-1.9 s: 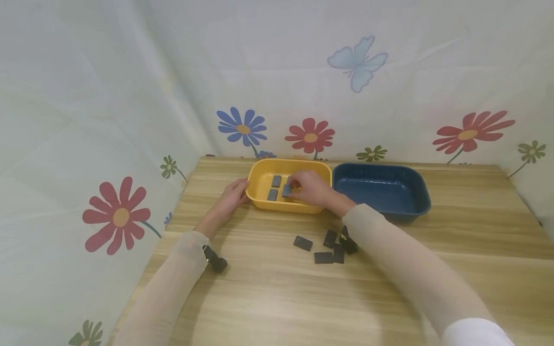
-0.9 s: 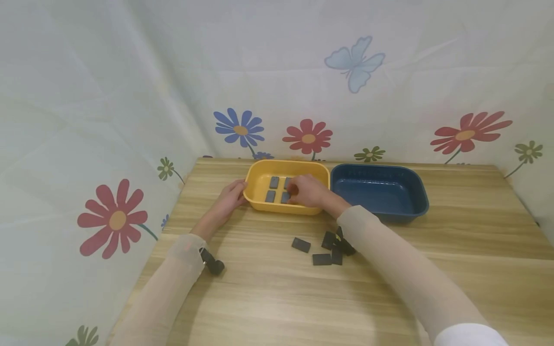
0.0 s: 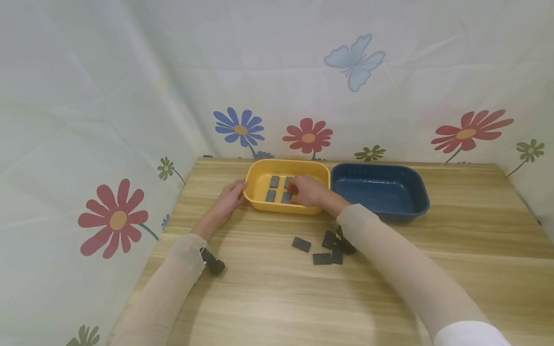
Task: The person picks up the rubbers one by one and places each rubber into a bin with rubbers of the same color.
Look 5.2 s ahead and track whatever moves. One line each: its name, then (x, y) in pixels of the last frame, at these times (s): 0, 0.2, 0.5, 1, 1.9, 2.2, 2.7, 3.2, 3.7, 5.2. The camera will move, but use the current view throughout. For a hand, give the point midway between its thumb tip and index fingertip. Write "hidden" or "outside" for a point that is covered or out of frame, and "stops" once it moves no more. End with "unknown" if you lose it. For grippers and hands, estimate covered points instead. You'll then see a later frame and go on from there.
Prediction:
left hand: (243, 180) (243, 181) (243, 180) (243, 180) (250, 166) (284, 174) (318, 195) (316, 218) (304, 236) (300, 243)
right hand: (283, 196) (283, 196) (283, 196) (281, 190) (322, 183) (339, 189) (370, 200) (410, 192) (417, 180) (407, 178)

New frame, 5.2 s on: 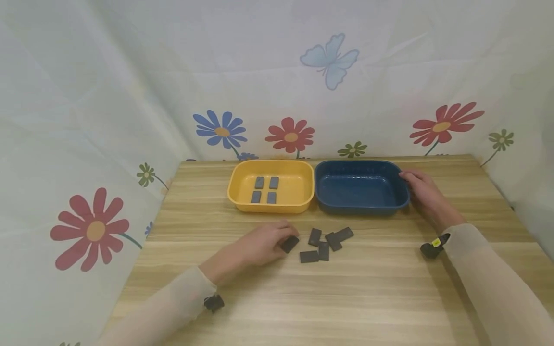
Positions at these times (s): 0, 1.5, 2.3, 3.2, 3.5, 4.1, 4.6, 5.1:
black rectangular rubber: (290, 243) (313, 205) (338, 175) (338, 174) (338, 173) (341, 177) stops
left hand: (286, 241) (307, 207) (332, 176) (335, 175) (336, 174) (338, 178) (336, 182) (334, 181)

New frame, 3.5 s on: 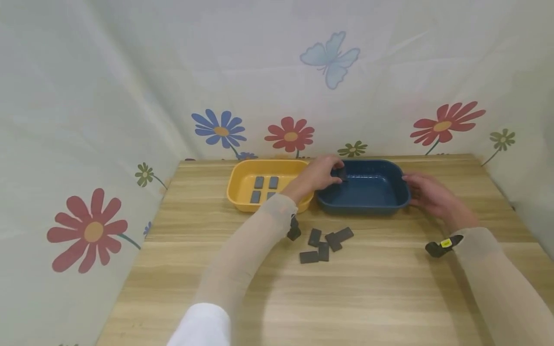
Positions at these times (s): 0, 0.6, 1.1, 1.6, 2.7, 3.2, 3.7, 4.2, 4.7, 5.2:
left hand: (336, 174) (338, 177) (336, 181) (334, 181) (333, 181) (339, 177) (331, 195) (314, 230) (312, 235) (310, 236)

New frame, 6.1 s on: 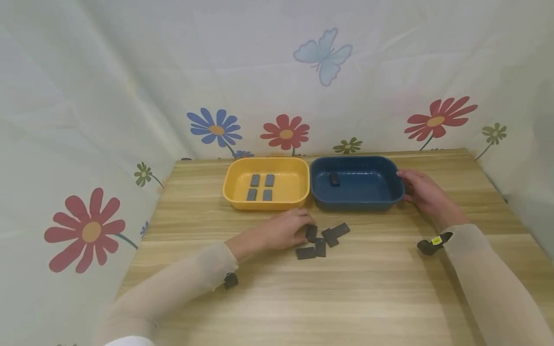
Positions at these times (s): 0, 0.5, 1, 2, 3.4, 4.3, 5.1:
black rectangular rubber: (311, 233) (311, 232) (323, 219) (347, 167) (346, 174) stops
left hand: (306, 231) (307, 231) (316, 219) (340, 168) (341, 176) stops

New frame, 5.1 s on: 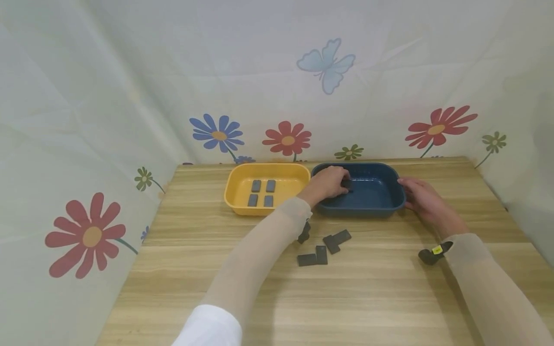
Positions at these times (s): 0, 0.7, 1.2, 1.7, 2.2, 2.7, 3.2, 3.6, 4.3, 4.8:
left hand: (341, 185) (346, 175) (346, 188) (346, 225) (339, 236) (342, 237) stops

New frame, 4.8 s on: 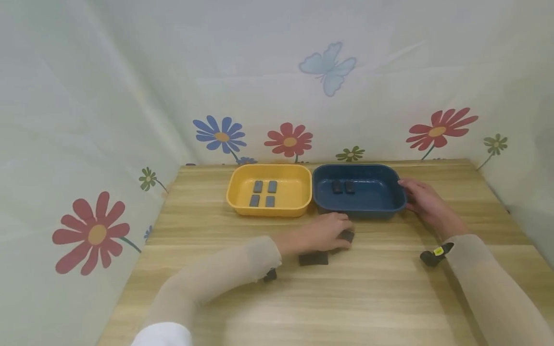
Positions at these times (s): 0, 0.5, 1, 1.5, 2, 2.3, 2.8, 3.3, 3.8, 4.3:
black rectangular rubber: (346, 236) (347, 237) (347, 238) (347, 238) (349, 238) (358, 237) (365, 186) (362, 177) (361, 181) (357, 185)
left hand: (345, 237) (343, 237) (343, 238) (345, 238) (343, 235) (350, 233) (356, 186) (355, 177) (356, 181) (355, 184)

